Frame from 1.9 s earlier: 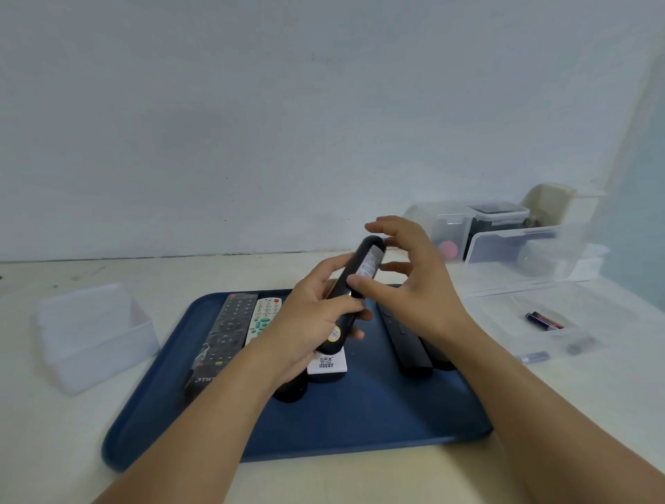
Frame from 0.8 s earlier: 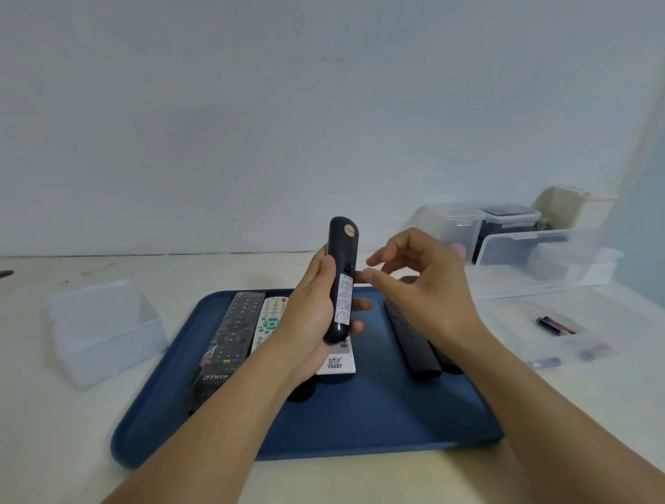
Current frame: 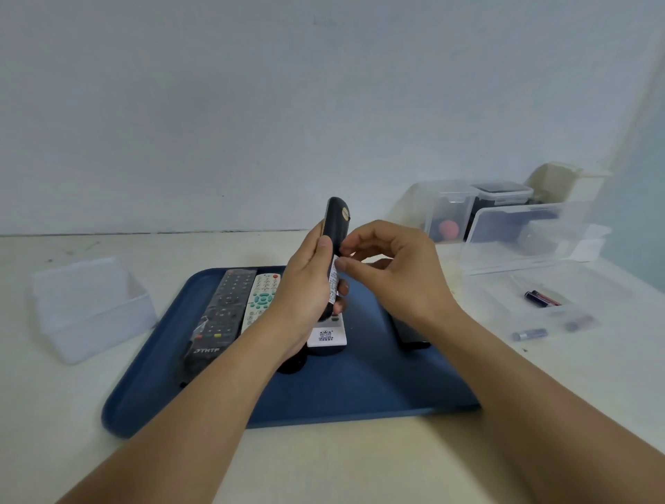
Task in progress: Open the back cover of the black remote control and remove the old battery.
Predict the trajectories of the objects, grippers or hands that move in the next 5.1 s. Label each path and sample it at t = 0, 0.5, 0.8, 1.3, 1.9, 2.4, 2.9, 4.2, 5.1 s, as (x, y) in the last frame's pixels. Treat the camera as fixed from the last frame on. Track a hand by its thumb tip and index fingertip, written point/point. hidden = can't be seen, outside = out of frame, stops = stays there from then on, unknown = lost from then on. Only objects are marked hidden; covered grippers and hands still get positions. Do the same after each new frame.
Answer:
rounded black remote with grey button face: (331, 258) (326, 261) (343, 271) (349, 268) (346, 267) (348, 271) (343, 258) (350, 249) (348, 278)
battery cover with white label: (334, 279) (391, 273) (426, 316) (446, 353) stops
blue battery: hidden (330, 281) (341, 282) (348, 279) (344, 281) (346, 286) hidden (325, 243) (352, 249)
blue battery: hidden (334, 281) (346, 284) (355, 281) (351, 283) (353, 288) (352, 273) hidden hidden
left hand: (327, 236)/(349, 223) (342, 252)/(341, 239) (347, 260)/(357, 245) (342, 255)/(373, 257) (343, 255)/(369, 251) (349, 266)/(363, 258) (355, 255)/(356, 241) (338, 246)/(327, 232) (354, 264)/(371, 227)
right hand: (343, 261)/(347, 250) (396, 252)/(389, 233) (415, 292)/(401, 283) (366, 263)/(371, 251) (357, 273)/(354, 260) (353, 264)/(349, 261) (362, 250)/(350, 240) (376, 226)/(390, 241) (361, 245)/(369, 233)

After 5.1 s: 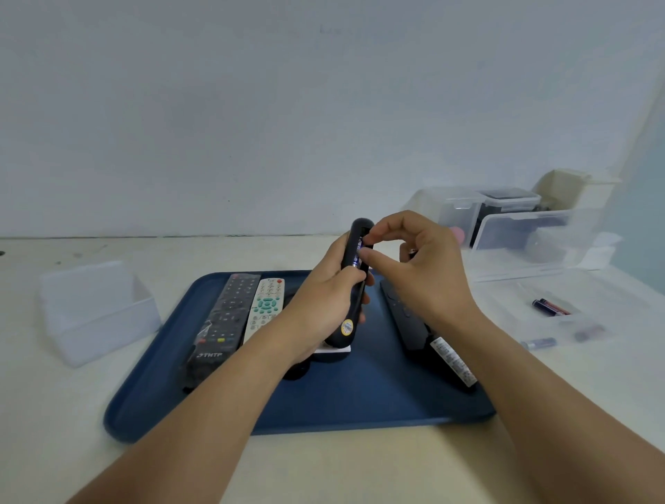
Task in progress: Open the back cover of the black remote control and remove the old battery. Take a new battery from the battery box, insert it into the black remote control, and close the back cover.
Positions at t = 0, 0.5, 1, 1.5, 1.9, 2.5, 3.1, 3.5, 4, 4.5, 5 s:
rounded black remote with grey button face: (352, 284) (352, 285) (357, 283) (425, 290) (437, 304) (88, 277) (28, 325) (21, 318) (18, 321) (15, 322) (20, 321)
blue battery: (356, 255) (364, 257) (366, 254) (543, 289) (533, 306) (528, 312) stops
left hand: (359, 270)/(375, 232) (361, 266)/(377, 242) (362, 258)/(374, 241) (434, 264)/(448, 250) (448, 277)/(458, 269) (124, 260)/(117, 250) (75, 324)/(52, 300) (81, 345)/(41, 279) (81, 352)/(44, 276) (75, 352)/(44, 269) (83, 346)/(46, 272)
right hand: (365, 250)/(374, 238) (372, 239)/(373, 237) (370, 242)/(380, 247) (531, 261)/(506, 278) (531, 284)/(507, 302) (185, 273)/(161, 278) (160, 300)/(129, 312) (155, 309)/(123, 290) (137, 319)/(124, 295) (145, 309)/(134, 296) (131, 312)/(128, 301)

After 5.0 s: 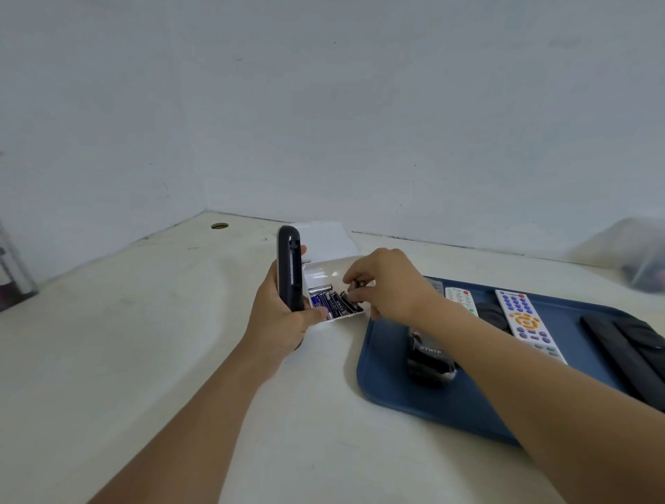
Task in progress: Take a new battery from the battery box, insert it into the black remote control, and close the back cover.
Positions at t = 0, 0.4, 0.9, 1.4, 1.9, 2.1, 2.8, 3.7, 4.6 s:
rounded black remote with grey button face: (291, 286) (288, 288) (274, 285) (545, 268) (595, 310) (595, 313) (583, 311) (581, 309) (578, 305)
blue battery: (355, 285) (358, 266) (414, 273) (612, 259) (625, 271) (612, 277) hidden (587, 272) (577, 273)
blue battery: hidden (363, 272) (418, 276) (541, 273) outside outside hidden (649, 304) (638, 272)
left hand: (326, 314)/(309, 252) (328, 295)/(303, 252) (305, 261)/(291, 261) (537, 243)/(573, 264) (594, 280)/(625, 303) (595, 282)/(622, 305) (586, 276)/(601, 298) (596, 271)/(609, 294) (579, 271)/(599, 298)
right hand: (352, 295)/(348, 284) (365, 254)/(354, 256) (418, 254)/(416, 259) (629, 244)/(633, 244) (642, 247)/(648, 254) (626, 256)/(636, 263) (599, 265)/(575, 266) (653, 274)/(607, 279) (612, 271)/(647, 257)

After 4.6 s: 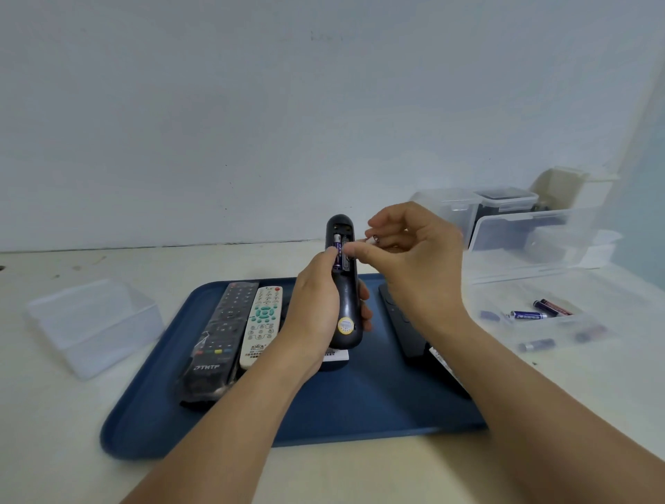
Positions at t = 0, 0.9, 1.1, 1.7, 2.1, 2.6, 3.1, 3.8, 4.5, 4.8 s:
rounded black remote with grey button face: (344, 282) (348, 281) (352, 283) (371, 298) (375, 297) (364, 293) (352, 282) (355, 273) (367, 281) (372, 287)
battery cover with white label: (442, 363) (442, 363) (442, 363) (442, 363) (460, 370) (392, 248) (369, 257) (364, 239) (376, 247) (382, 247)
blue battery: (338, 251) (343, 247) (349, 246) (374, 266) (375, 264) (365, 259) (353, 243) hidden hidden hidden
blue battery: (367, 242) (352, 246) (357, 246) (383, 268) (384, 266) (371, 263) (363, 243) hidden hidden hidden
left hand: (336, 250)/(361, 271) (337, 245)/(369, 275) (346, 247)/(370, 277) (386, 282)/(388, 283) (380, 278)/(390, 283) (370, 274)/(377, 283) (337, 243)/(374, 271) (376, 260)/(372, 256) (384, 263)/(383, 270) (386, 264)/(394, 269)
right hand: (348, 245)/(372, 227) (339, 261)/(362, 210) (346, 261)/(360, 228) (406, 264)/(427, 316) (427, 371)/(434, 336) (401, 232)/(396, 233) (382, 244)/(385, 247) (366, 240)/(368, 276) (379, 229)/(394, 286) (386, 228)/(403, 263)

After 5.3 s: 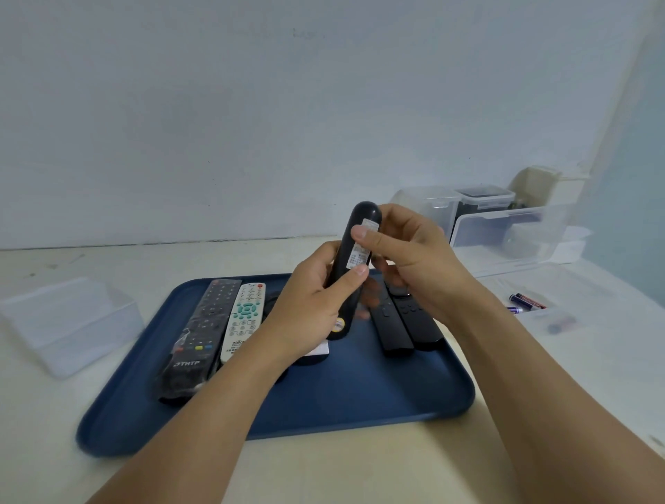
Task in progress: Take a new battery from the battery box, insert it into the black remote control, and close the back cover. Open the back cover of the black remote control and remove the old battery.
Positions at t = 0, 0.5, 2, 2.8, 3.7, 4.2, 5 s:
rounded black remote with grey button face: (351, 270) (353, 298) (364, 320) stops
long black remote with white button face: (317, 349) (317, 349) (344, 274) (344, 296) (321, 301) (327, 294) (327, 300)
plain black battery cover: hidden hidden (383, 250) (363, 245) (375, 310) (387, 316) (387, 316)
blue battery: hidden hidden hidden hidden (330, 243) (340, 236) (345, 246)
left hand: (362, 259)/(367, 254) (286, 296)/(301, 279) (326, 282)/(337, 286) (353, 272)/(361, 278) (331, 253)/(340, 269) (348, 251)/(360, 245) (351, 254)/(362, 257)
right hand: (357, 226)/(360, 226) (347, 326)/(351, 295) (359, 216)/(375, 242) (337, 251)/(348, 229) (366, 292)/(380, 295) (348, 235)/(356, 220) (348, 228)/(352, 221)

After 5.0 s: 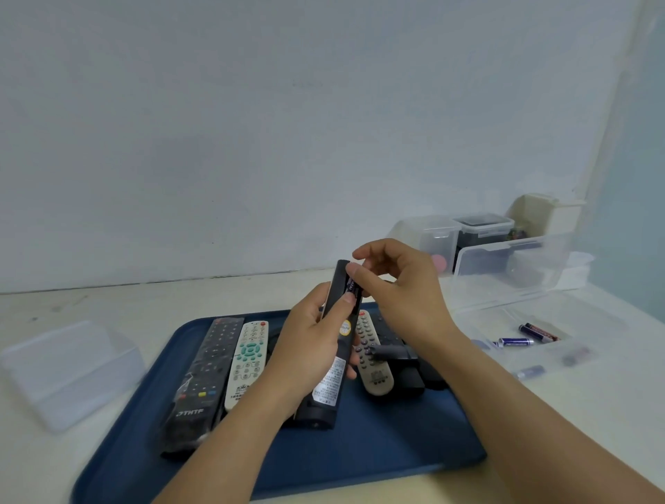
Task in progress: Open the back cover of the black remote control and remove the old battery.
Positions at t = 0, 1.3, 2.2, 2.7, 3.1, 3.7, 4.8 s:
long black remote with white button face: (332, 343) (312, 264) (314, 281) (309, 277) (308, 279) (351, 308) (71, 281)
blue battery: (353, 283) hidden (353, 307) (349, 312) (350, 311) (432, 307) hidden
blue battery: (348, 284) hidden (322, 330) (318, 326) (318, 322) (424, 306) hidden
left hand: (354, 291)/(366, 294) (273, 248)/(310, 256) (301, 272)/(322, 256) (300, 269)/(316, 248) (295, 272)/(310, 250) (348, 292)/(366, 291) (130, 303)/(113, 274)
right hand: (351, 264)/(354, 258) (345, 266)/(345, 292) (314, 311)/(318, 303) (306, 306)/(315, 301) (314, 300)/(327, 302) (407, 288)/(417, 296) (165, 318)/(179, 363)

